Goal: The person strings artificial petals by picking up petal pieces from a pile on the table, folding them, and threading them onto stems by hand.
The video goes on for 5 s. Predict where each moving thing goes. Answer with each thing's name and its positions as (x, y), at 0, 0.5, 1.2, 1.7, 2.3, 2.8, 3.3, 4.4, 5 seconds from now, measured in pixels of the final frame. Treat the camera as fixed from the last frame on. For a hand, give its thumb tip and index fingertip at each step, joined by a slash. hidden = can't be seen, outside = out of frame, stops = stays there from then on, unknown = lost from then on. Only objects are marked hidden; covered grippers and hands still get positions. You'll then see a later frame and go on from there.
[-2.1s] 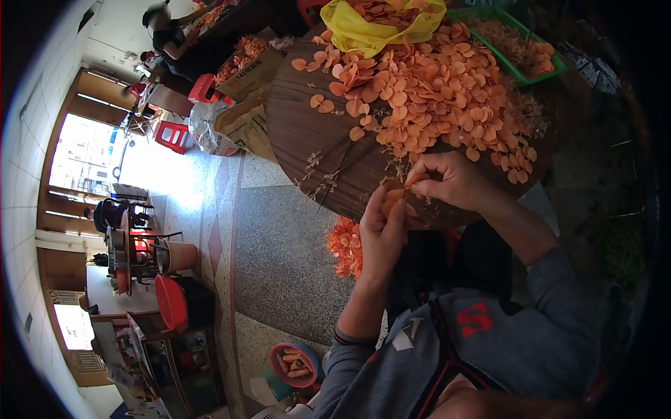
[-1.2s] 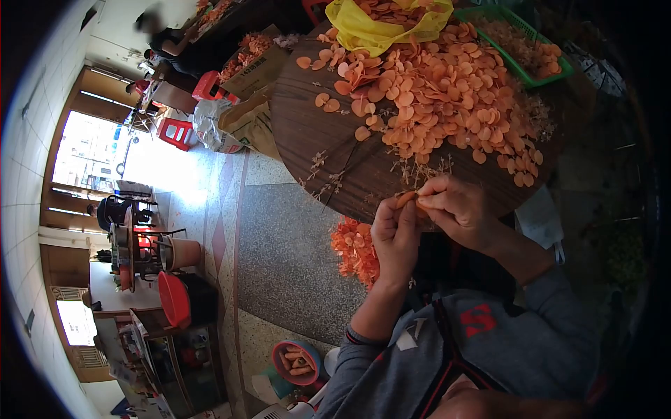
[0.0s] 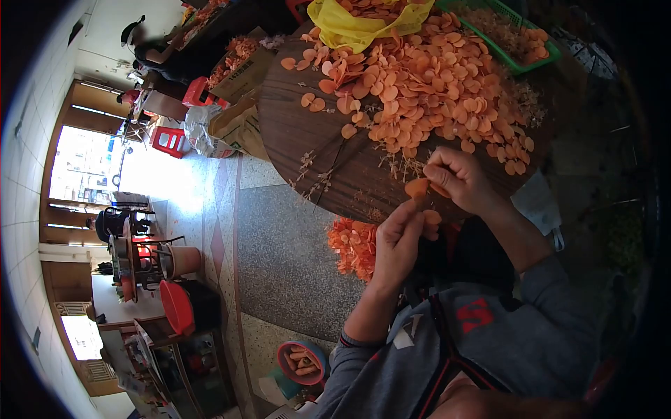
thin stem with orange petals: (423, 213) (416, 222) (359, 222) (350, 222) (363, 224) (383, 220) (374, 210) (378, 213) (386, 227)
orange two-lobed petal piece: (426, 188) (421, 200) (349, 201) hidden hidden hidden hidden hidden hidden
orange two-lobed petal piece: hidden hidden hidden hidden (359, 136) (375, 156) (373, 174) (375, 184) (381, 201)
left hand: (419, 214)/(421, 197) (413, 224)/(423, 222) (344, 207)/(350, 197) (339, 216)/(348, 206) (353, 212)/(358, 205) (379, 202)/(372, 189) (374, 186)/(360, 169) (376, 195)/(379, 183) (380, 202)/(383, 193)
right hand: (426, 170)/(434, 181) (420, 184)/(426, 192) (358, 226)/(362, 222) (328, 87)/(320, 87) (365, 127)/(366, 121) (385, 147)/(385, 142) (384, 163)/(389, 166) (385, 171)/(380, 168) (395, 207)/(389, 197)

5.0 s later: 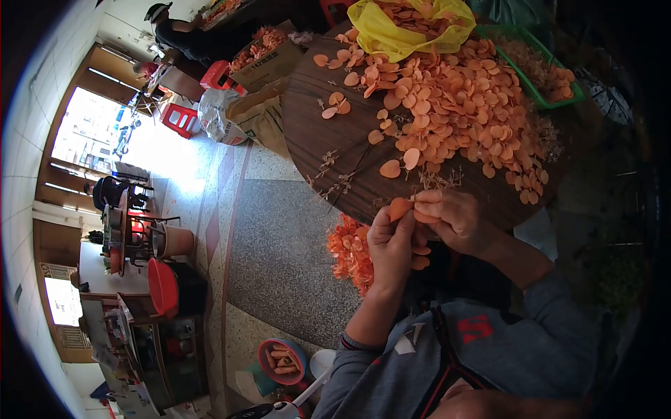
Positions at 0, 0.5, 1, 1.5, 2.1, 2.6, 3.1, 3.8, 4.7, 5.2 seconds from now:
thin stem with orange petals: (412, 237) (397, 251) (382, 226) (392, 225) (394, 229) (404, 235) (423, 224) (438, 220) (444, 232) (452, 230)
orange two-lobed petal piece: (411, 211) (395, 234) hidden hidden hidden hidden hidden hidden hidden hidden
orange two-lobed petal piece: (402, 163) (400, 164) (393, 182) (396, 186) (391, 201) (404, 216) (429, 196) (440, 184) (446, 184) (455, 170)
left hand: (410, 211)/(412, 203) (399, 231)/(400, 226) (379, 206)/(376, 192) (391, 206)/(393, 197) (389, 209)/(391, 206) (401, 213)/(401, 208) (415, 223)/(404, 199) (440, 243)/(437, 232) (448, 232)/(450, 220) (451, 274)/(453, 261)
right hand: (424, 218)/(421, 208) (415, 162)/(405, 142) (402, 176)/(399, 174) (402, 181)/(401, 180) (408, 200)/(404, 194) (427, 206)/(422, 204) (430, 172)/(429, 181) (445, 157)/(438, 162) (449, 161)/(441, 159) (460, 153)/(453, 148)

